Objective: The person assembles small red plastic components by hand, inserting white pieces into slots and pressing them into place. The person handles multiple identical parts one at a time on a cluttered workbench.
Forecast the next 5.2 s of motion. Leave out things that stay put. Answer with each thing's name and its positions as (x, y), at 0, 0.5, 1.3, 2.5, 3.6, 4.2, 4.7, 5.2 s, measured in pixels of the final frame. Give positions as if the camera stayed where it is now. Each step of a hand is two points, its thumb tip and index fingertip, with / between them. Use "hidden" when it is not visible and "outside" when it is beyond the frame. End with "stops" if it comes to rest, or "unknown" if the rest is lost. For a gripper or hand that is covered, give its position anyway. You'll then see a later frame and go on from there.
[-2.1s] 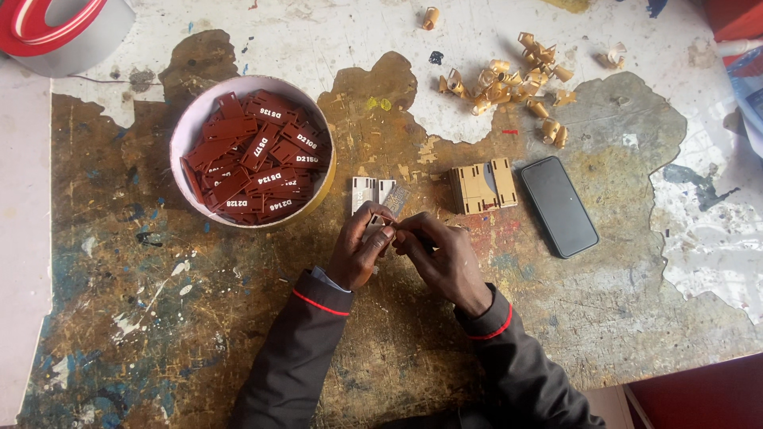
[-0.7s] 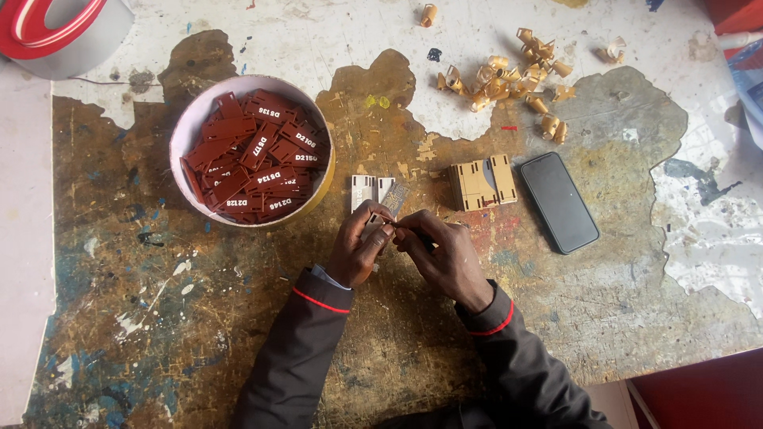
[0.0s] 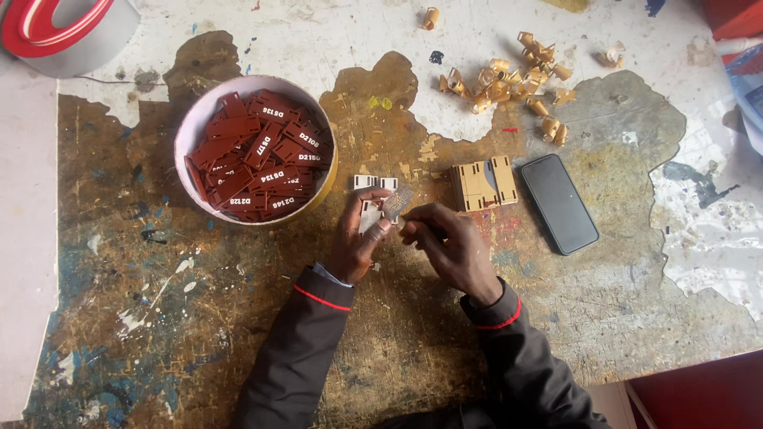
red plastic tag marked D5 149: (373, 214) (387, 224) (400, 215) (399, 223) (378, 205) (355, 199) (350, 198) (364, 201)
tan backing paper strip: hidden hidden hidden (403, 239) (393, 229) (402, 222) (448, 144) (501, 50)
left hand: (385, 216)/(387, 189) (372, 216)/(402, 194) (396, 218)/(420, 205) (384, 215)/(410, 208) (360, 201)/(386, 191) (336, 190)/(363, 174) (331, 188)/(357, 171) (347, 189)/(369, 174)
right hand: (408, 226)/(403, 222) (399, 225)/(399, 216) (404, 222)/(409, 213) (414, 227)/(409, 231) (406, 228)/(402, 233) (413, 218)/(409, 214) (425, 209)/(487, 152) (408, 214)/(405, 195)

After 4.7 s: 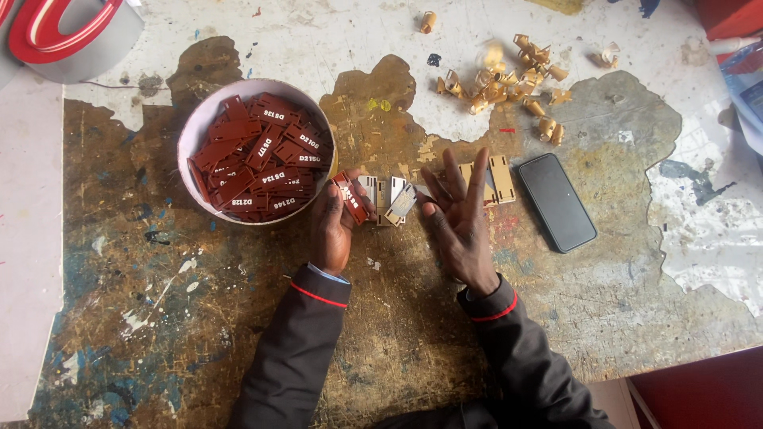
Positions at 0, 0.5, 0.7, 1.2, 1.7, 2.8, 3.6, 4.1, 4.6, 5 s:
red plastic tag marked D5 149: (351, 198) (364, 201) (366, 200) (363, 194) (366, 196) (378, 206) (397, 211) (378, 203) (377, 209) (382, 211)
teal and red utility knife: hidden (438, 228) (435, 228) (439, 228) (433, 218) (417, 236) (427, 236) (433, 226) stops
tan backing paper strip: (446, 145) (498, 51) stops
left hand: (333, 188)/(357, 172) (348, 189)/(369, 175) (356, 191)/(374, 177) (354, 192)/(368, 169) (354, 193)/(363, 167) (383, 205)/(378, 180) (388, 214)/(407, 194) (371, 204)/(376, 183) (363, 212)/(373, 188) (367, 208)/(378, 191)
right hand: (424, 207)/(484, 150) (408, 213)/(405, 194) (412, 210)/(410, 196) (419, 226)/(424, 204) (430, 231)/(423, 187) (401, 236)/(411, 211) (403, 227)/(420, 201) (417, 215)/(429, 176) (394, 235)/(398, 210) (405, 226)/(398, 214)

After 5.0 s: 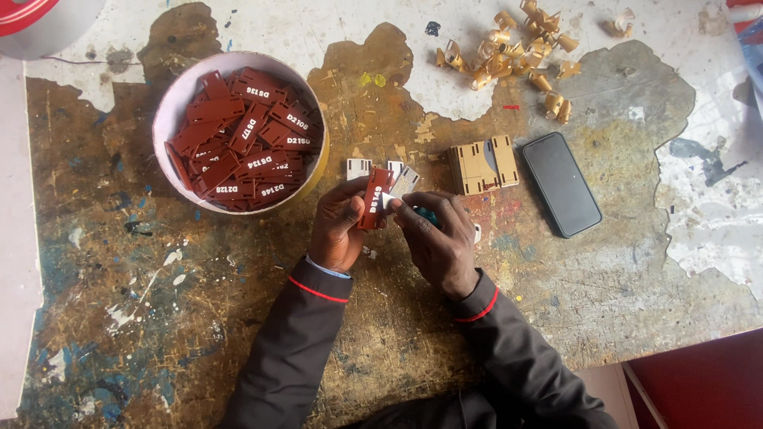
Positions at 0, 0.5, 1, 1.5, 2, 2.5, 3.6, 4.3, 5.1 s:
right hand: (400, 216)/(392, 204) (403, 214)/(394, 202) (406, 212)/(397, 200) (411, 211)/(398, 199) (403, 214)/(394, 203) (404, 213)/(396, 200) (404, 212)/(395, 201) (403, 212)/(396, 200) (425, 206)/(417, 195)

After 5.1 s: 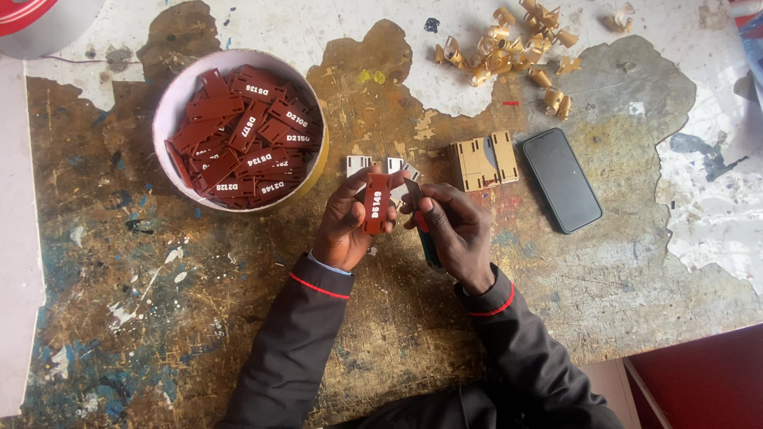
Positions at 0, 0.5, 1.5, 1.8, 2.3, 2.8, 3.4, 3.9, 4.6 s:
left hand: (361, 209)/(379, 168) (351, 203)/(369, 163) (365, 198)/(378, 165) (372, 202)/(380, 171) stops
right hand: (425, 204)/(418, 193) (422, 202)/(416, 198) (400, 215)/(395, 204) stops

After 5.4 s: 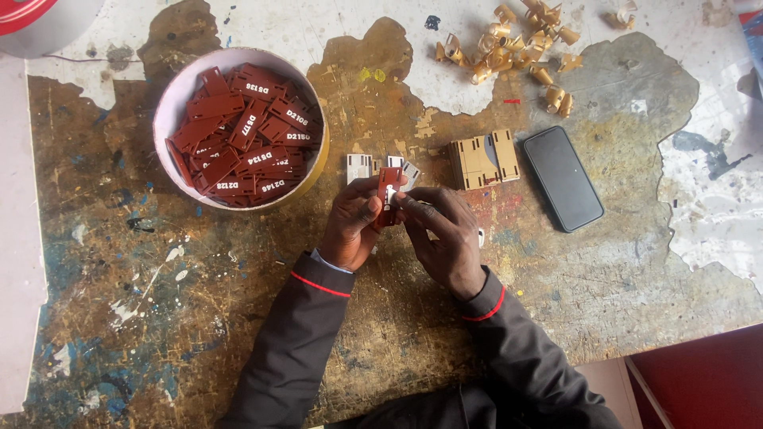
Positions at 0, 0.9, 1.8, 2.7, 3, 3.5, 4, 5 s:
red plastic tag marked D5 149: (389, 197) (386, 196) (382, 200) (373, 194) (376, 195) stops
left hand: (378, 198)/(384, 180) (374, 199)/(380, 176) (369, 200)/(377, 175) (358, 198)/(368, 171) (362, 200)/(370, 176) (365, 202)/(372, 179) stops
right hand: (403, 210)/(395, 198) (402, 210)/(398, 198) (414, 201)/(414, 186) (404, 214)/(397, 199) (404, 214)/(397, 201) (399, 215)/(390, 205) stops

